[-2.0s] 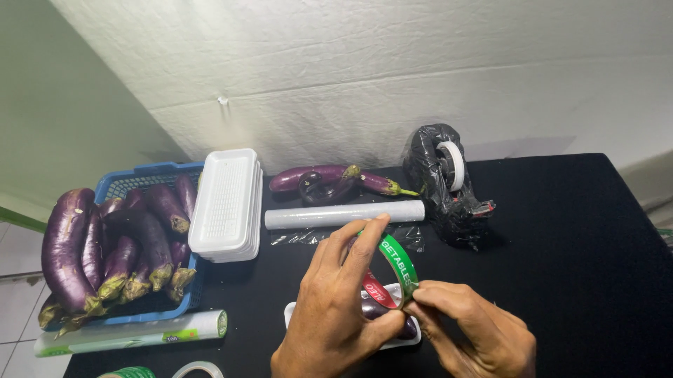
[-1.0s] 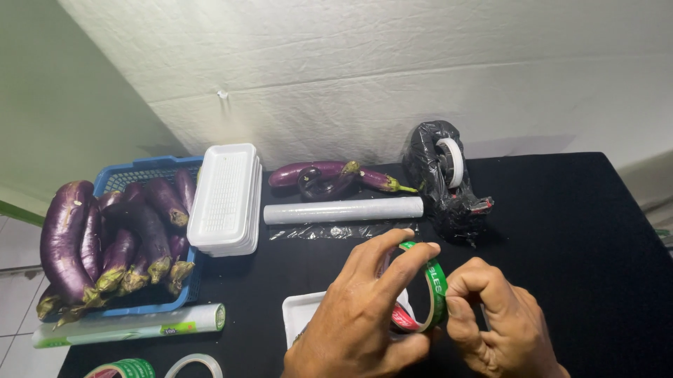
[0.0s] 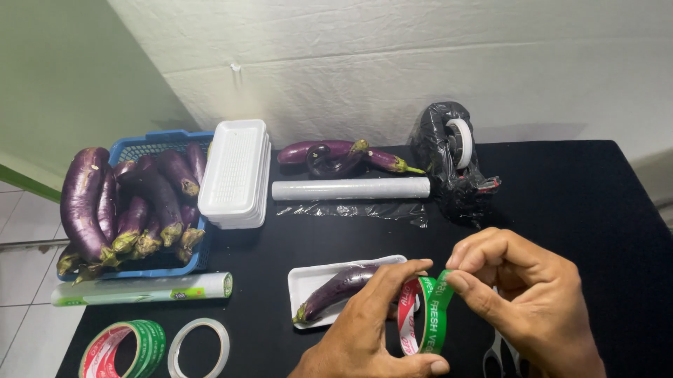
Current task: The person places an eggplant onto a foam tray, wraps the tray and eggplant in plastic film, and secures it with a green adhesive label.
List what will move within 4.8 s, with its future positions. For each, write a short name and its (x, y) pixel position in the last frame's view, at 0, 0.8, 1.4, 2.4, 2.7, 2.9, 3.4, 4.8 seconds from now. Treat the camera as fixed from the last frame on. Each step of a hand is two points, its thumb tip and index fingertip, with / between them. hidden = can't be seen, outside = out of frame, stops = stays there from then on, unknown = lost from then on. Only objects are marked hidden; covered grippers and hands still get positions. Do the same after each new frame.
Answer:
green printed tape roll: (423, 317) (416, 322) (423, 337) (427, 344) (425, 347) (437, 371) (426, 361) (384, 354)
metal scissors: (502, 352) (502, 352) (502, 352) (502, 352) (502, 352) (502, 352) (502, 352) (500, 329)
green adhesive label strip: (441, 296) (443, 298) (453, 295) (451, 296) (458, 306) (462, 319) (454, 336) (383, 306)
left hand: (442, 366)/(428, 262) (436, 358)/(427, 288) (439, 377)/(429, 298) outside/(440, 309) (444, 375)/(434, 321) outside/(456, 316) (458, 373)/(496, 352) outside/(404, 272)
right hand: (452, 279)/(464, 281) (461, 264)/(493, 256) (463, 262)/(498, 254) (461, 244)/(481, 233) (472, 262)/(498, 251) (465, 258)/(487, 244) (435, 291)/(447, 284) (481, 364)/(505, 337)

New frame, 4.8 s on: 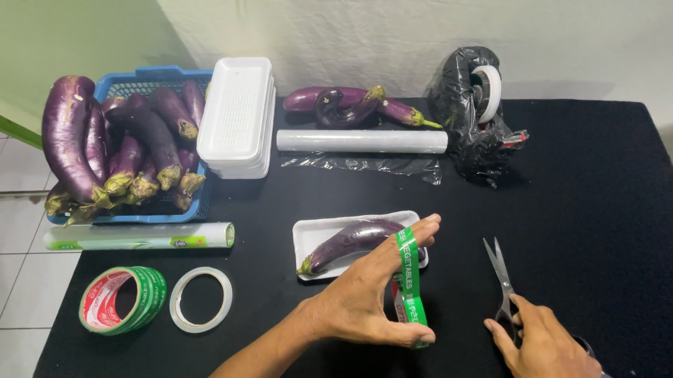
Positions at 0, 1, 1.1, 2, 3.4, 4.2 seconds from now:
green printed tape roll: (408, 309) (404, 330) (405, 336) (404, 364) (406, 360) (483, 314)
metal scissors: (507, 292) (497, 346) (491, 348) (483, 357) (538, 342) (510, 332)
green adhesive label strip: (408, 260) (410, 285) (411, 289) (415, 313) (413, 293) (396, 278)
left hand: (431, 339)/(433, 227) (415, 364)/(434, 258) (417, 368)/(439, 263) outside/(443, 286) outside/(438, 270) (415, 356)/(418, 247)
right hand: (486, 324)/(512, 299) outside/(482, 344) outside/(480, 356) outside/(473, 363) (555, 376)/(551, 330) (476, 353)/(478, 344)

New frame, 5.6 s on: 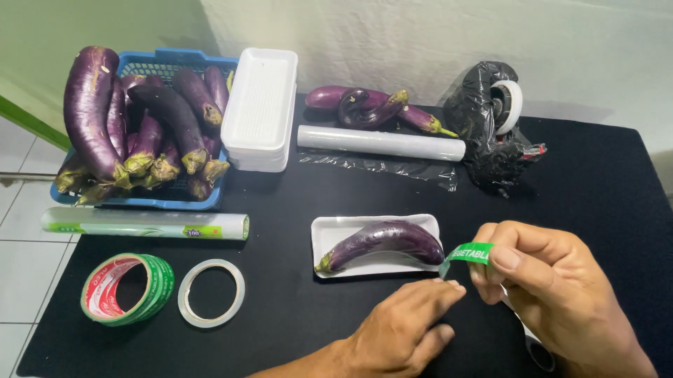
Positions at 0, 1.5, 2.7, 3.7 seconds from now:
green adhesive label strip: (468, 254) (391, 242) (394, 240) (387, 242)
left hand: (447, 330)/(460, 290) (352, 238)/(345, 255) (367, 274)/(372, 235) (369, 295)/(362, 241)
right hand: (496, 249)/(501, 286) (423, 237)/(449, 253) (421, 237)/(450, 249) (409, 277)/(413, 239)

